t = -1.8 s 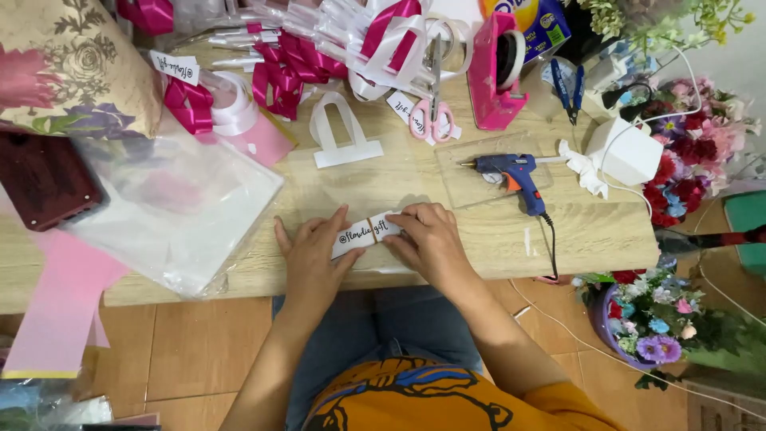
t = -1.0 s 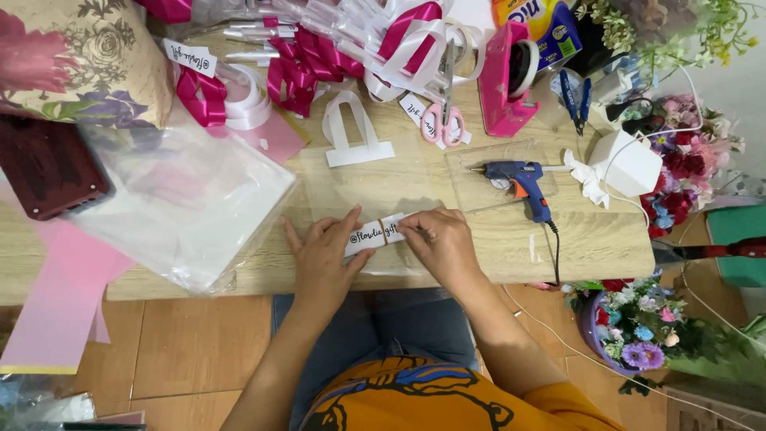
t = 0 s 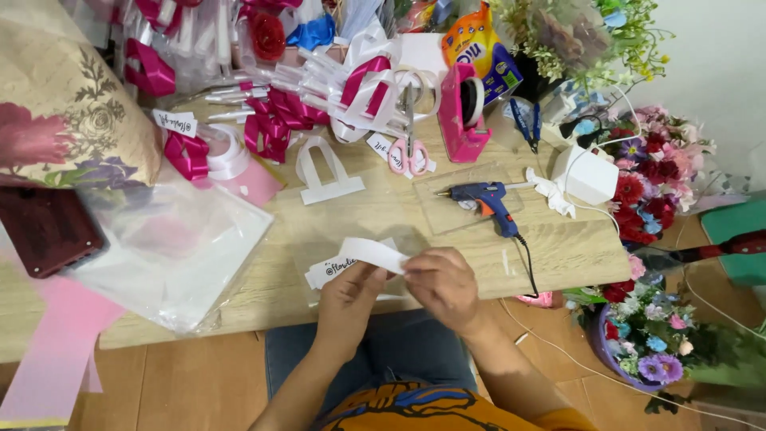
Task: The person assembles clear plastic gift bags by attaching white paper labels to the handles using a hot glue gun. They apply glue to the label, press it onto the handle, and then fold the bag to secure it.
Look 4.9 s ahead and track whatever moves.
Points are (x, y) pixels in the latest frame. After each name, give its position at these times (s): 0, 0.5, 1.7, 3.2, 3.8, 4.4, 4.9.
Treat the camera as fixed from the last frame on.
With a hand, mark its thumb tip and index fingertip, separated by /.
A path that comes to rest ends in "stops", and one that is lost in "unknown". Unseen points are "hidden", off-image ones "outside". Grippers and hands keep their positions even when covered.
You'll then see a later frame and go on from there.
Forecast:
white @flowlie.gift label: (375, 253) (376, 257) (378, 231) (388, 210) (370, 195) (380, 221) (360, 235)
blue hot glue gun: (485, 199) (484, 195) (503, 191) (443, 228) (448, 234) (504, 188) (481, 197)
left hand: (382, 271)/(395, 263) (370, 266)/(372, 246) (371, 238)/(371, 218) (379, 219)/(376, 188) (363, 211)/(357, 182) (375, 228)/(379, 216) (354, 246)/(359, 247)
right hand: (404, 280)/(409, 279) (507, 220)/(515, 203) (503, 222)/(499, 210) (456, 248)/(457, 242) (461, 254)/(464, 244) (514, 204)/(514, 201) (494, 205)/(498, 205)

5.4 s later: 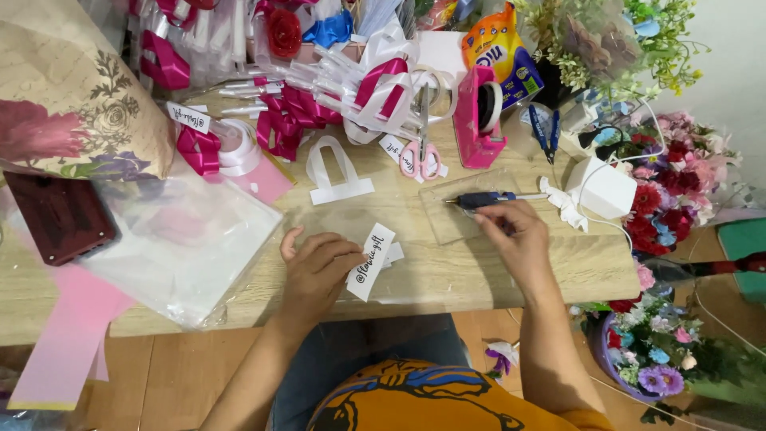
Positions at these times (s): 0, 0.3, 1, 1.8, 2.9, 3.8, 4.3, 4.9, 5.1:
rubber-banded stack of white labels: (385, 256) (385, 256) (385, 256) (385, 256) (385, 256) (385, 256) (361, 260) (190, 255) (199, 238)
white @flowlie.gift label: (371, 261) (380, 274) (360, 218) (340, 188) (337, 185) (341, 190) stops
left hand: (357, 258)/(365, 259) (368, 267)/(375, 273) (259, 253)/(258, 237) (353, 228)/(336, 200) (355, 228)/(331, 192) (342, 230)/(333, 216) (355, 278)/(349, 250) (277, 228)/(249, 208) (299, 208)/(279, 191)
right hand: (477, 218)/(480, 210) (399, 242)/(398, 232) (393, 213)/(394, 212) (371, 185)/(372, 183) (355, 199)/(343, 189) (409, 207)/(390, 178) (421, 301)/(411, 292) (410, 288)/(401, 275) (411, 284)/(401, 271)

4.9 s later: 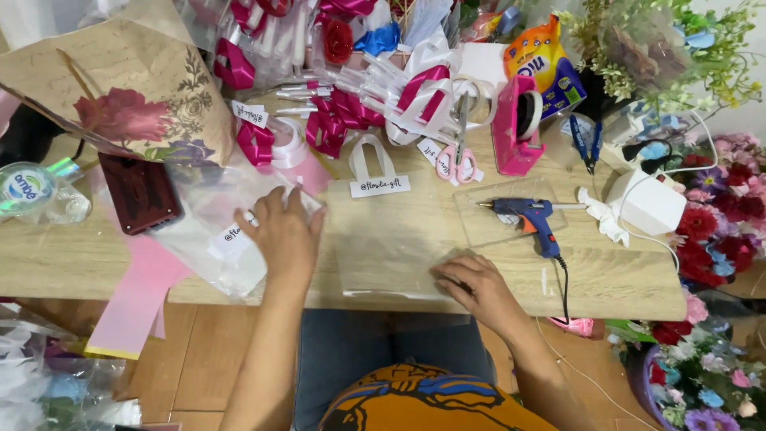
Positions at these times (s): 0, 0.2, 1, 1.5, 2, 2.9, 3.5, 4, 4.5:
rubber-banded stack of white labels: (239, 233) (247, 219) stops
white @flowlie.gift label: (379, 186) (379, 186) (415, 201) (385, 183) (407, 188) (400, 191) (402, 197) stops
clear gift bag with white ribbon handles: (385, 237) (385, 237) (423, 246) (395, 237) (410, 246) (410, 247) (403, 245) stops
left hand: (319, 214)/(296, 193) (339, 199)/(322, 182) (414, 245)/(416, 241) (345, 198)/(343, 196) (375, 210)/(367, 208) (370, 201)/(359, 197) (375, 188)/(364, 175) (371, 189)/(358, 176) (369, 191)/(356, 178)
right hand: (440, 280)/(432, 267) (441, 276)/(433, 263) (440, 270)/(437, 255) (436, 262)/(431, 248) (390, 212)/(399, 197) (404, 204)/(403, 200) (397, 211)/(399, 208) (407, 208)/(405, 205) (420, 208)/(419, 205)

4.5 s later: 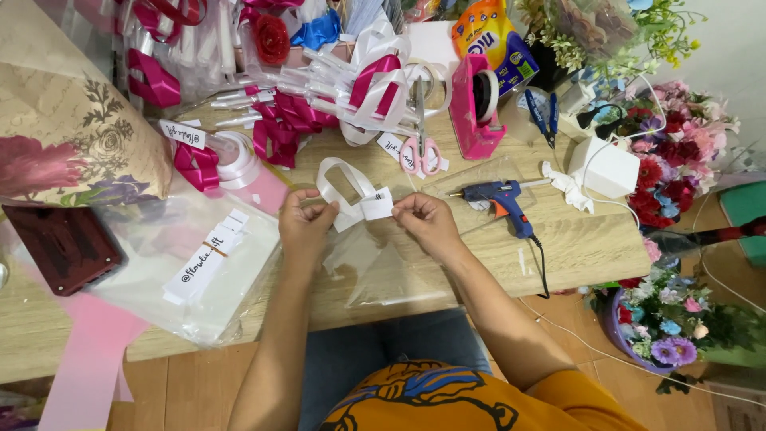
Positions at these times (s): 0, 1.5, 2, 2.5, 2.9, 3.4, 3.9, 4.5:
white @flowlie.gift label: (377, 205) (387, 208) (396, 201) (408, 196) (414, 188) (452, 162) (501, 111) (419, 148)
left hand: (338, 206)/(321, 194) (335, 209)/(364, 190) (339, 199)/(362, 186) (339, 198)/(363, 184) (339, 196)/(365, 183) (340, 196)/(366, 183) (347, 193)/(358, 182) (345, 189)/(358, 180)
right hand: (394, 215)/(392, 212) (405, 213)/(402, 212) (418, 210)/(416, 209) (438, 204)/(433, 202) (446, 196)/(443, 194) (489, 167)/(485, 162) (529, 124)/(526, 119) (438, 147)/(440, 150)

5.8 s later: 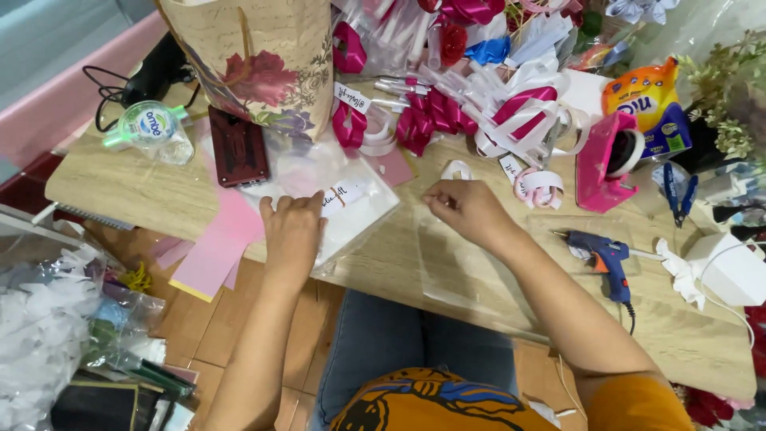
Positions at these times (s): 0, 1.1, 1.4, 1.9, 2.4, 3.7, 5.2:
rubber-banded stack of white labels: (329, 201) (435, 253) (452, 293) (460, 301) (380, 251) (325, 206) (325, 206)
white Karya Kraft label: hidden (453, 254) (474, 278) (486, 287) (563, 237) (468, 213) (471, 217)
left hand: (321, 222)/(320, 196) (419, 255)/(426, 247) (453, 287)/(471, 284) (462, 297)/(476, 293) (389, 254)/(401, 245) (476, 254)/(469, 223) (479, 260)/(457, 222)
right hand: (431, 202)/(427, 195) (469, 228)/(469, 220) (504, 289)/(505, 281) (518, 293)/(523, 289) (608, 236)/(610, 237) (491, 214)/(495, 213) (484, 239)/(467, 215)

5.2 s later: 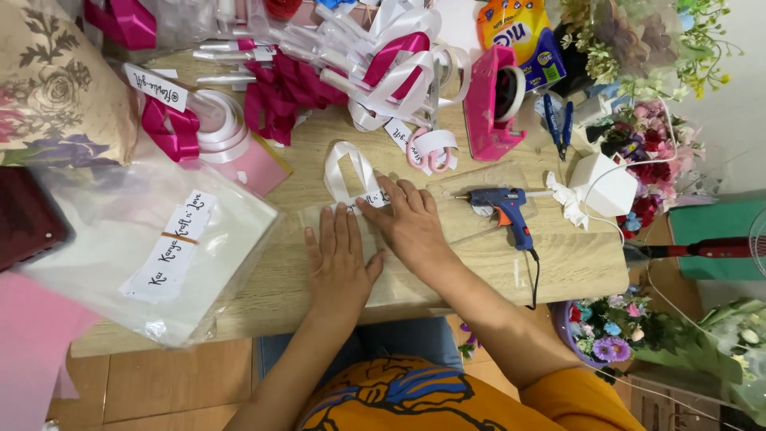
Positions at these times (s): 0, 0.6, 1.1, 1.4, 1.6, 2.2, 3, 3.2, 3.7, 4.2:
clear gift bag with white ribbon handles: (379, 253) (379, 253) (379, 253) (379, 253) (379, 259) (401, 308) (376, 282) (371, 268) (363, 242) (363, 236)
white Karya Kraft label: (365, 205) (364, 202) (365, 205) (361, 206) (363, 209) (399, 250) (360, 184) (352, 171) (351, 163) (348, 156)
left hand: (385, 251)/(350, 215) (385, 252)/(350, 216) (383, 253)/(346, 213) (336, 229)/(316, 201) (322, 223)/(309, 208) (345, 264)/(351, 263) (306, 191)/(303, 180) (288, 167)/(274, 148) (356, 338)/(370, 333) (348, 333)/(358, 328)
right hand: (385, 225)/(360, 204) (401, 214)/(383, 199) (396, 214)/(387, 197) (398, 214)/(387, 198) (408, 221)/(394, 198) (447, 258)/(474, 202) (442, 253)/(450, 224) (403, 350)/(397, 300) (415, 326)/(409, 310) (430, 304)/(430, 301)

